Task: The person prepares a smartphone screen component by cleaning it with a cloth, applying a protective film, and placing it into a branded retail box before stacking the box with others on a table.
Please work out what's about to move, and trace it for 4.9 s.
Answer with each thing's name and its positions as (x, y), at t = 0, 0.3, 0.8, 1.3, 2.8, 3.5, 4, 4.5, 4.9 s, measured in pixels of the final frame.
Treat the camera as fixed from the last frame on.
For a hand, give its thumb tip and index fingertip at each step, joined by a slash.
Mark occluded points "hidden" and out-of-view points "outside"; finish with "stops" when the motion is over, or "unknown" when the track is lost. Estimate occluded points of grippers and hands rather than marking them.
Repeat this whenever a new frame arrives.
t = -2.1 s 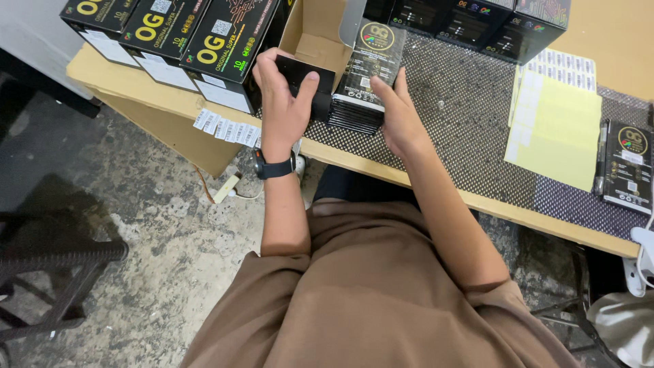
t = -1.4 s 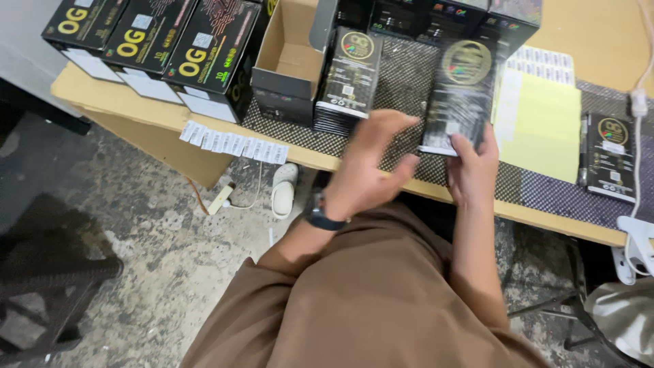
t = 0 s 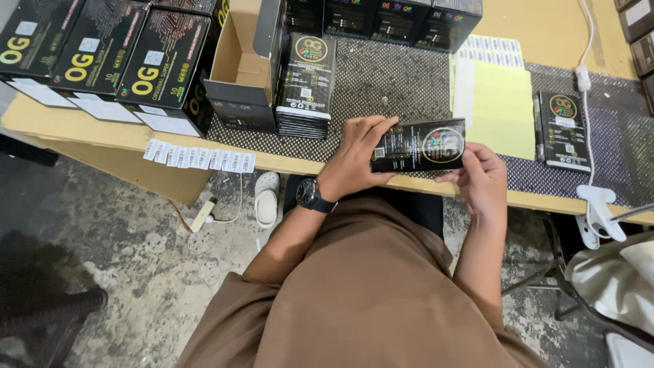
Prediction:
black OG screen sleeve: (418, 145) (419, 167) (406, 124) (388, 119) (400, 115) stops
phone screen with flex cable: hidden hidden (519, 134) (488, 140) (437, 140) (387, 98) (389, 105) stops
left hand: (390, 173)/(397, 118) (390, 181)/(405, 137) (394, 160)/(370, 135) (378, 164)/(386, 146) (415, 183)/(432, 155) (389, 154)/(389, 128) (382, 130)/(395, 116) (384, 135)/(397, 120) (382, 137)/(394, 118)
right hand: (467, 154)/(461, 153) (439, 176)/(438, 179) (544, 157)/(532, 154) (517, 156)/(505, 151) (485, 128)/(463, 141) (387, 166)/(388, 157) (374, 170)/(377, 166) (376, 165)/(377, 166) (390, 160)/(388, 179)

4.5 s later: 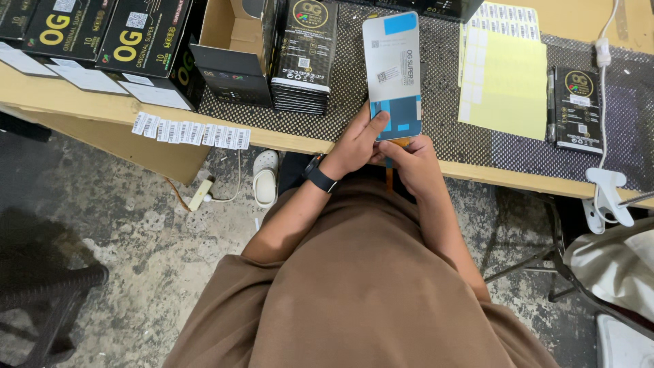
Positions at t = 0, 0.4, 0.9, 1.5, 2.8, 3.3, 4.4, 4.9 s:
phone screen with flex cable: (392, 77) (392, 77) (386, 77) (379, 73) (403, 86) (395, 82) (390, 77) (396, 88)
left hand: (386, 111)/(400, 95) (383, 113)/(397, 93) (376, 109)/(383, 82) (368, 105)/(377, 80) (388, 118)/(403, 93) (385, 124)/(391, 92) (391, 126)/(379, 73) (393, 136)/(394, 93)
right hand: (377, 144)/(377, 145) (391, 138)/(389, 159) (387, 144)/(385, 151) (388, 198)/(397, 175) (413, 124)/(412, 118) (402, 97)/(411, 76) (402, 141)/(415, 129) (412, 141)/(412, 136)

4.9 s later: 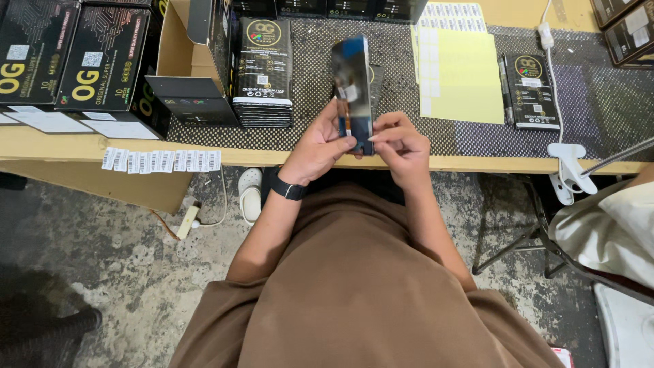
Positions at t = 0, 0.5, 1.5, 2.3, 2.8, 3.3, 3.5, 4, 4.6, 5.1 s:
phone screen with flex cable: (354, 96) (376, 116) (376, 116) (382, 106) (387, 112) (392, 117) (393, 126) (397, 140) (387, 131) (383, 125)
left hand: (359, 141)/(353, 100) (368, 157)/(368, 103) (370, 156)/(372, 106) (392, 171)/(382, 109) (395, 171)/(409, 163) (404, 161)/(415, 154) (408, 136)/(414, 134) (408, 94)/(420, 83) (395, 117)/(402, 101) (378, 132)/(376, 97)
right hand: (375, 143)/(375, 139) (405, 86)/(401, 85) (409, 67)/(391, 62) (381, 106)/(383, 82) (387, 108)/(373, 81) (393, 114)/(375, 81) (395, 126)/(375, 87) (397, 140)/(386, 131) (388, 127)/(385, 81) (379, 128)/(393, 85)

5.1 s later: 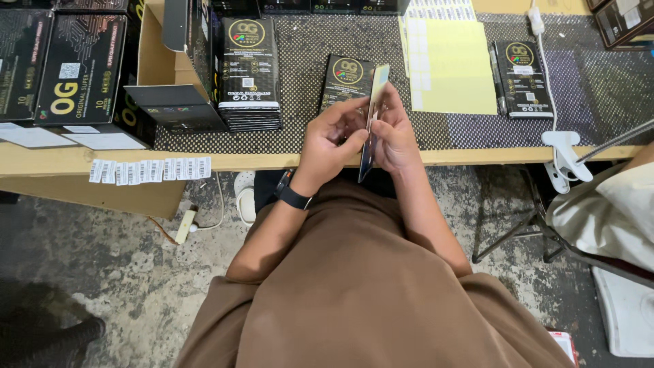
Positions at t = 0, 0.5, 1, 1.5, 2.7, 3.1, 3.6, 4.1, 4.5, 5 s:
phone screen with flex cable: (373, 123) (380, 112) (382, 111) (362, 93) (356, 84) (365, 105) (363, 113) (364, 115) (369, 118) (369, 123)
clear printed protective film: hidden hidden hidden (362, 93) (351, 152) (371, 151) (362, 152) (362, 151) (369, 121) (369, 124)
left hand: (368, 131)/(364, 96) (354, 130)/(358, 106) (343, 136)/(355, 133) (321, 125)/(324, 121) (321, 131)/(315, 114) (323, 138)/(323, 114) (320, 134)/(318, 108) (320, 134)/(319, 111) (321, 136)/(324, 114) (319, 139)/(325, 116)
right hand: (369, 126)/(382, 81) (376, 111)/(385, 83) (409, 99)/(392, 78) (418, 92)/(416, 83) (387, 183)/(390, 173) (423, 147)/(424, 144) (416, 153)/(417, 147) (415, 151)/(417, 146) (428, 134)/(431, 128) (420, 139)/(425, 129)

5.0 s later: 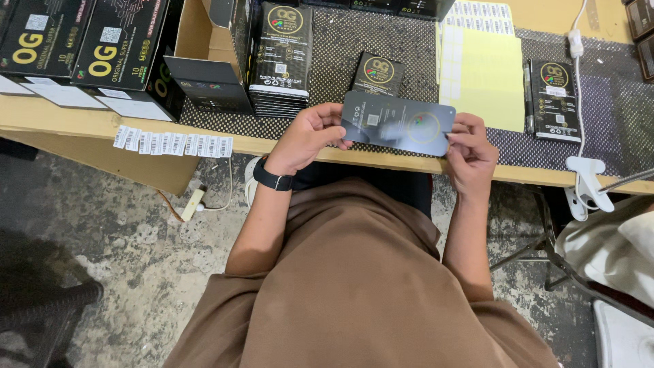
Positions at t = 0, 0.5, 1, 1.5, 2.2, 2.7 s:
phone screen with flex cable: (398, 123) (399, 128) (394, 141) (399, 145) (393, 152) (392, 128)
clear printed protective film: (396, 124) (398, 128) (394, 133) (400, 132) (407, 135) (392, 127)
left hand: (345, 132)/(354, 110) (346, 133)/(354, 116) (348, 126)/(349, 130) (349, 127)/(348, 140) (358, 137)/(341, 149) (352, 132)/(340, 137)
right hand: (446, 145)/(452, 136) (448, 149)/(452, 146) (449, 135)/(451, 134) (456, 131)/(458, 132) (473, 130)/(475, 128) (470, 137)/(471, 133)

